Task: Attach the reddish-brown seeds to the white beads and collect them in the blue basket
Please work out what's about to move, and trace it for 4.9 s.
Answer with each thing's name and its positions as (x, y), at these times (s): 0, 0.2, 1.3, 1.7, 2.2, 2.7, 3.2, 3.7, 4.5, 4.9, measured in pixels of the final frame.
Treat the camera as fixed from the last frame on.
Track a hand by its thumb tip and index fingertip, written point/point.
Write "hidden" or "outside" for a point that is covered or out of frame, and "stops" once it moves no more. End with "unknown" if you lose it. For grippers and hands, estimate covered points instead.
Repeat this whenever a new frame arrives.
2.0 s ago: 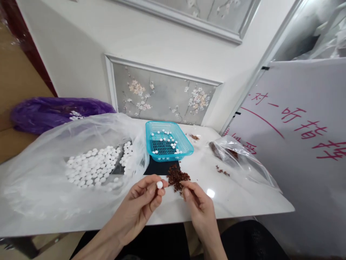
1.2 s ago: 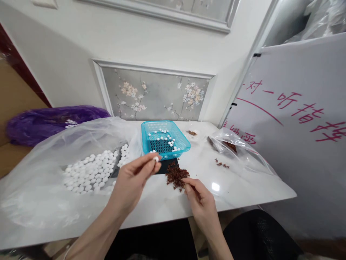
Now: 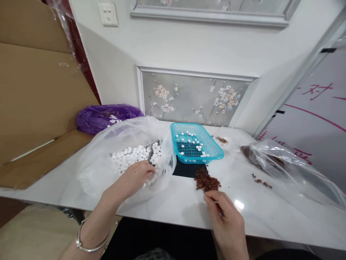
white bead: hidden (154, 168) (186, 191) (187, 191) (187, 191) (190, 195) (192, 196) (193, 197) (192, 160) hidden
left hand: (151, 172)/(157, 176) (155, 167)/(159, 167) (186, 186)/(188, 195) (187, 187)/(187, 196) (187, 188)/(187, 196) (191, 192)/(188, 185) (195, 197)/(191, 188) (194, 196)/(191, 189) (195, 162)/(196, 159) (178, 140)/(180, 133)
right hand: (209, 198)/(205, 199) (201, 199)/(198, 201) (197, 194)/(193, 201) (198, 194)/(194, 201) (195, 192)/(193, 201) (193, 195)/(184, 198) (195, 199)/(192, 206) (195, 200)/(185, 195) (219, 193)/(213, 190) (214, 194)/(210, 196)

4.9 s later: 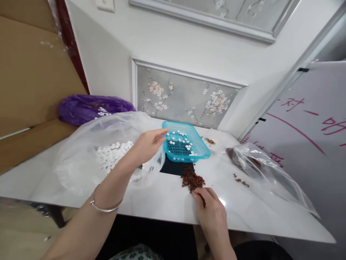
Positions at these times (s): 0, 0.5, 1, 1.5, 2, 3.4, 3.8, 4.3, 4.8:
white bead: hidden hidden hidden hidden (172, 190) (175, 189) (176, 191) (179, 194) hidden
reddish-brown seed: hidden hidden (190, 190) (189, 188) (183, 188) (178, 187) hidden hidden hidden
left hand: (167, 139)/(170, 132) (130, 173)/(132, 180) (136, 180)/(142, 184) (140, 161)/(142, 165) (171, 185)/(174, 190) (176, 185)/(175, 195) (177, 186)/(179, 191) (179, 189)/(177, 185) (181, 191)/(178, 188)
right hand: (198, 192)/(194, 194) (200, 192)/(198, 192) (197, 192)/(192, 190) (195, 190)/(192, 188) (188, 191)/(184, 191) (181, 190)/(179, 196) (182, 192)/(177, 185) (181, 194)/(171, 191) (183, 194)/(176, 198)

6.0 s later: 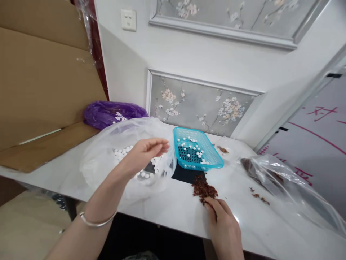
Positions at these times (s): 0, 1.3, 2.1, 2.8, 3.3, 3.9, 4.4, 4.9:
white bead: hidden (190, 191) (188, 193) (188, 195) (188, 196) (190, 199) (191, 203) (192, 201)
reddish-brown seed: hidden (197, 202) (194, 197) (191, 197) hidden hidden hidden (191, 202)
left hand: (165, 145)/(170, 143) (190, 191)/(191, 192) (190, 193)/(191, 193) (189, 195)/(189, 197) (189, 197)/(189, 199) (190, 199)/(191, 193) (191, 204)/(190, 192) (191, 198)/(192, 193)
right hand: (210, 203)/(205, 199) (199, 205)/(200, 206) (198, 197)/(195, 205) (195, 197)/(193, 204) (193, 197)/(193, 205) (194, 205)/(185, 193) (193, 205)/(184, 200) (211, 199)/(204, 188)

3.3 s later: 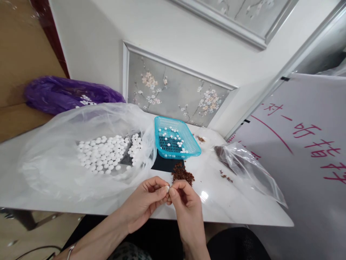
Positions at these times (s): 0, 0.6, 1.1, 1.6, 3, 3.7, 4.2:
left hand: (168, 189)/(168, 191) (169, 191)/(170, 184) (170, 196)/(169, 184) (170, 190)/(171, 184) (129, 170)/(133, 175) (161, 185)/(165, 183) (164, 187)/(165, 188)
right hand: (172, 188)/(172, 196) (173, 196)/(164, 186) (172, 196)/(162, 193) (189, 188)/(182, 178) (187, 193)/(186, 188) (174, 195)/(172, 196) (171, 193)/(170, 198)

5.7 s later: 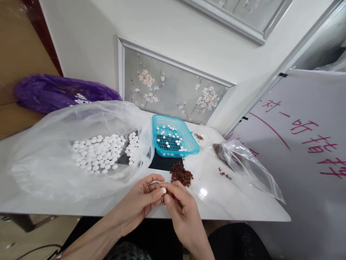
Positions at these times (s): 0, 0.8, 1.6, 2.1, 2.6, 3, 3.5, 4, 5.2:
white bead: hidden hidden hidden hidden hidden (132, 163) (167, 187) (166, 187) (167, 190)
reddish-brown seed: hidden hidden hidden hidden hidden hidden (180, 192) (171, 191) hidden
left hand: (164, 190)/(164, 182) (166, 192)/(165, 186) (140, 153)/(146, 156) unknown
right hand: (167, 196)/(157, 186) (170, 197)/(163, 187) (180, 188)/(177, 190) (186, 187)/(184, 188) (186, 187)/(184, 185) (181, 190)/(177, 190) (181, 193)/(181, 197) (175, 190)/(173, 197) (172, 194)/(165, 184)

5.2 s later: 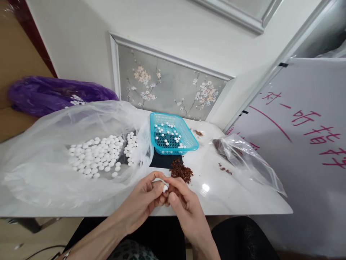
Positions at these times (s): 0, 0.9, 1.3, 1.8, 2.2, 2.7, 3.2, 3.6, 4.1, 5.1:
left hand: (166, 183)/(167, 184) (169, 186)/(166, 185) (169, 183)/(168, 179) (171, 133)/(169, 121) (119, 163)/(123, 169) (121, 164)/(126, 169) (162, 184)/(164, 184) (163, 183)/(163, 190) (165, 185)/(163, 191) (165, 185)/(164, 184)
right hand: (170, 192)/(163, 182) (172, 191)/(162, 192) (177, 187)/(170, 177) (179, 184)/(174, 182) (182, 182)/(178, 182) (186, 183)/(184, 185) (178, 189)/(175, 198) (173, 190)/(170, 197) (172, 191)/(169, 199) (170, 196)/(161, 184)

